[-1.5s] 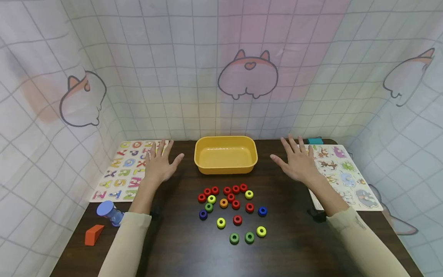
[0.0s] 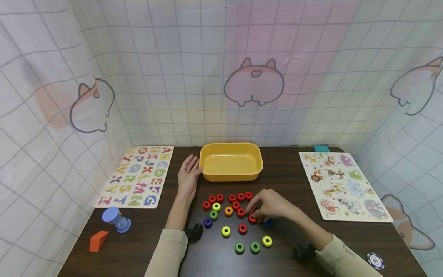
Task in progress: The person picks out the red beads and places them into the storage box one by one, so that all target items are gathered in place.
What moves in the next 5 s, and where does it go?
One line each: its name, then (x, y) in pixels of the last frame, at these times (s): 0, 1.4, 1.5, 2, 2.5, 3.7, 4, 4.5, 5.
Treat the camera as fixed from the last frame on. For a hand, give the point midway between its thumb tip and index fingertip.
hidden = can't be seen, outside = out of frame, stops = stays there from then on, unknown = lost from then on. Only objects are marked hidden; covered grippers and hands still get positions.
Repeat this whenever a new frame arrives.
red bead: (253, 219) (220, 157) (218, 157) (212, 159) stops
red bead: (242, 229) (242, 229) (242, 229) (242, 229) (242, 229) (240, 221) (229, 182) (221, 159) (221, 159)
right hand: (249, 211) (218, 153) (216, 153) (212, 155) (219, 165) (237, 213) (226, 178) (219, 156) (221, 154)

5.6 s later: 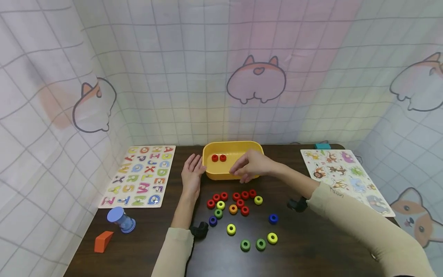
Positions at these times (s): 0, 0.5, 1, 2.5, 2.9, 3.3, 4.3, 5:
red bead: (245, 211) (245, 211) (245, 213) (232, 158) stops
red bead: (240, 203) (240, 203) (240, 203) (240, 203) (240, 203) (240, 203) (241, 209) (241, 160)
right hand: (233, 173) (242, 200) (242, 208) (230, 153) (233, 152) (236, 173) (237, 200) (238, 155)

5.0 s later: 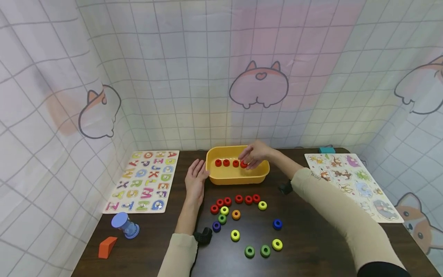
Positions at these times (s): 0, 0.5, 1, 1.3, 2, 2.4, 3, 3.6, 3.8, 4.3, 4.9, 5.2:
red bead: (256, 198) (256, 198) (256, 198) (256, 198) (257, 201) (253, 186) (250, 158) (248, 161) stops
right hand: (241, 159) (239, 157) (242, 160) (248, 182) (252, 194) (249, 180) (247, 153) (246, 156) (245, 156) (244, 178) (245, 197) (244, 195)

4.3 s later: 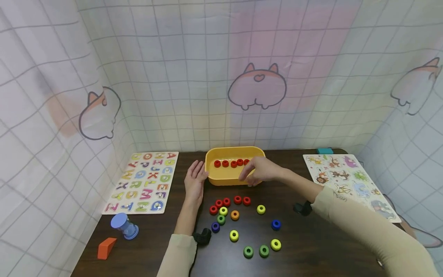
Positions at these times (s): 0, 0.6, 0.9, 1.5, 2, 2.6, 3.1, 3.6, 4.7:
red bead: (246, 201) (248, 204) (247, 201) (236, 173) (221, 169) (219, 172) stops
red bead: (237, 200) (237, 200) (237, 200) (237, 200) (237, 200) (237, 200) (237, 200) (237, 203) (231, 169)
right hand: (243, 179) (244, 198) (243, 195) (233, 169) (219, 164) (219, 164) (231, 184) (235, 197) (228, 164)

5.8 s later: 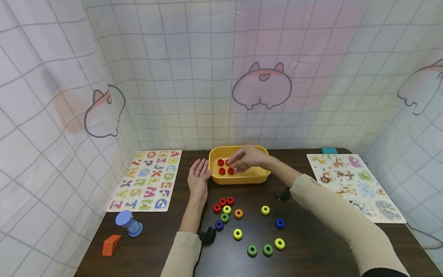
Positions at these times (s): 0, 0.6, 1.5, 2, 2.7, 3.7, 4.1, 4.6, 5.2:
red bead: (230, 200) (230, 200) (233, 186) (238, 166) stops
red bead: (223, 202) (223, 202) (223, 202) (223, 202) (223, 202) (223, 208) (227, 205) (237, 174) (246, 168)
right hand: (230, 165) (228, 192) (230, 180) (235, 161) (232, 163) (220, 200) (224, 196) (234, 167) (243, 163)

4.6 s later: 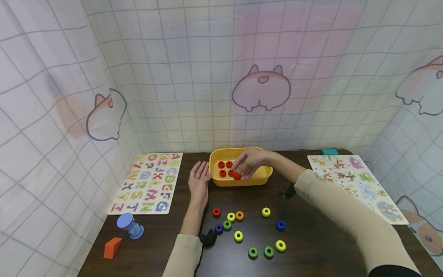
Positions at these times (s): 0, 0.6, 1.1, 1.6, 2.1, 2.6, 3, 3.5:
red bead: (237, 175) (246, 170) stops
red bead: (216, 212) (216, 212) (216, 212) (216, 212) (216, 213) (228, 186) (249, 166) (251, 171)
right hand: (235, 169) (243, 164) (235, 165) (213, 201) (213, 206) (225, 179) (245, 161) (249, 165)

